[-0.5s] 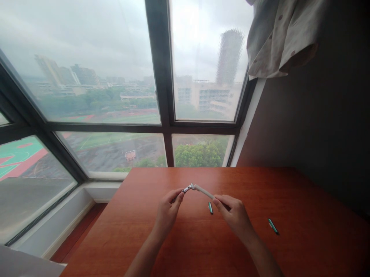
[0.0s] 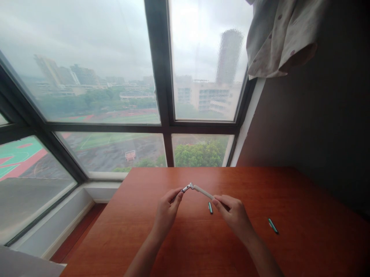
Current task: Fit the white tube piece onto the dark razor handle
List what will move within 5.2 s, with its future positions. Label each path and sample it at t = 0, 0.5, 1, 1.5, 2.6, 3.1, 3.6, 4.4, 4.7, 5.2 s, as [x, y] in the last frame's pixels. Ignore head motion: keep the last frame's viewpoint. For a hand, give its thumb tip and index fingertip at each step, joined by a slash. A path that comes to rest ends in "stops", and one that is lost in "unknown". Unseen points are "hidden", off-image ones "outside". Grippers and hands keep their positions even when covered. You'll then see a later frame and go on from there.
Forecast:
left hand: [183, 194]/[186, 191] [184, 195]/[187, 191] [183, 194]/[186, 191] [182, 194]/[185, 191] [183, 193]/[188, 192] [185, 194]/[191, 193] [187, 196]/[191, 194] [187, 194]/[190, 197] stops

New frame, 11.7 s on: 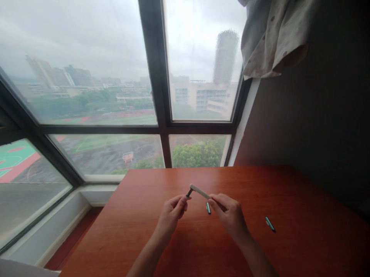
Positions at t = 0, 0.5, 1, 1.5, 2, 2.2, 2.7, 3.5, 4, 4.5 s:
dark and silver razor handle: [186, 199] [183, 196] [186, 199] [183, 196] [182, 195] stops
left hand: [187, 197]/[191, 199] [185, 195]/[189, 198] [188, 197]/[192, 199] [185, 196]/[188, 195] [185, 197]/[187, 194] stops
right hand: [211, 200]/[207, 200] [212, 200]/[209, 200] [211, 200]/[208, 201] [213, 199]/[210, 200] [209, 201]/[205, 208] [210, 200]/[206, 204] [213, 199]/[210, 204] stops

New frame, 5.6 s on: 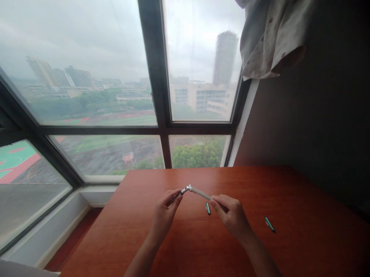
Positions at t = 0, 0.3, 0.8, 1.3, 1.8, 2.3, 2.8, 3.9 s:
dark and silver razor handle: [179, 195] [180, 195] [181, 195] [185, 199] [187, 199] [183, 197] [182, 196] [180, 194]
left hand: [182, 197]/[184, 193] [183, 198]/[186, 193] [184, 197]/[186, 192] [187, 198]/[191, 196] [187, 197]/[192, 199] [185, 195]/[189, 196] [184, 197]/[187, 194] [184, 197]/[185, 191]

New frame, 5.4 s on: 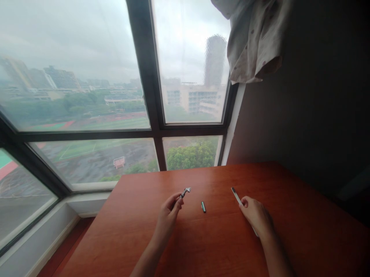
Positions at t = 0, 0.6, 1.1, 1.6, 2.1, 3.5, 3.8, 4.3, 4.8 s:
dark and silver razor handle: [180, 198] [180, 198] [180, 199] [182, 200] [188, 205] stops
green and black razor cartridge: [203, 207] [203, 207] [203, 207] [201, 199] [204, 195] [203, 196] stops
left hand: [183, 200]/[184, 197] [183, 200]/[184, 197] [183, 200]/[184, 196] [187, 202]/[187, 197] [192, 208]/[193, 203] [193, 209]/[195, 204] stops
right hand: [241, 205]/[241, 206] [234, 200]/[233, 197] [208, 211]/[203, 208] [202, 205]/[200, 200] [208, 201]/[203, 189] [207, 202]/[201, 190] [208, 203]/[201, 190] stops

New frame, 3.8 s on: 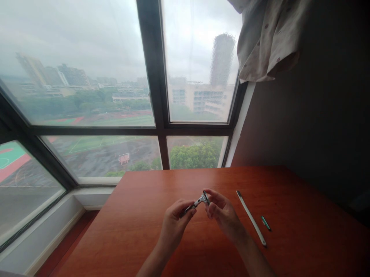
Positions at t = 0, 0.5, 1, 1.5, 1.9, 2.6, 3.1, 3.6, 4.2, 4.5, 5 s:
dark and silver razor handle: [191, 206] [192, 207] [192, 207] [191, 205] [196, 212] [239, 212] stops
green and black razor cartridge: [206, 198] [207, 199] [205, 199] [204, 197] [201, 191] [231, 195] stops
left hand: [196, 211]/[198, 205] [196, 212]/[199, 207] [196, 211]/[199, 206] [196, 208]/[195, 203] [197, 207]/[197, 212] [199, 210]/[197, 211] [197, 208]/[195, 209] [195, 210]/[196, 209] [193, 216]/[197, 220] [194, 216]/[198, 218] [193, 215]/[198, 217]
right hand: [211, 205]/[204, 191] [211, 206]/[204, 191] [210, 207]/[203, 192] [208, 204]/[204, 191] [197, 205]/[194, 208] [237, 204]/[238, 210] [239, 205]/[238, 208] [213, 199]/[211, 205] [193, 211]/[192, 222] stops

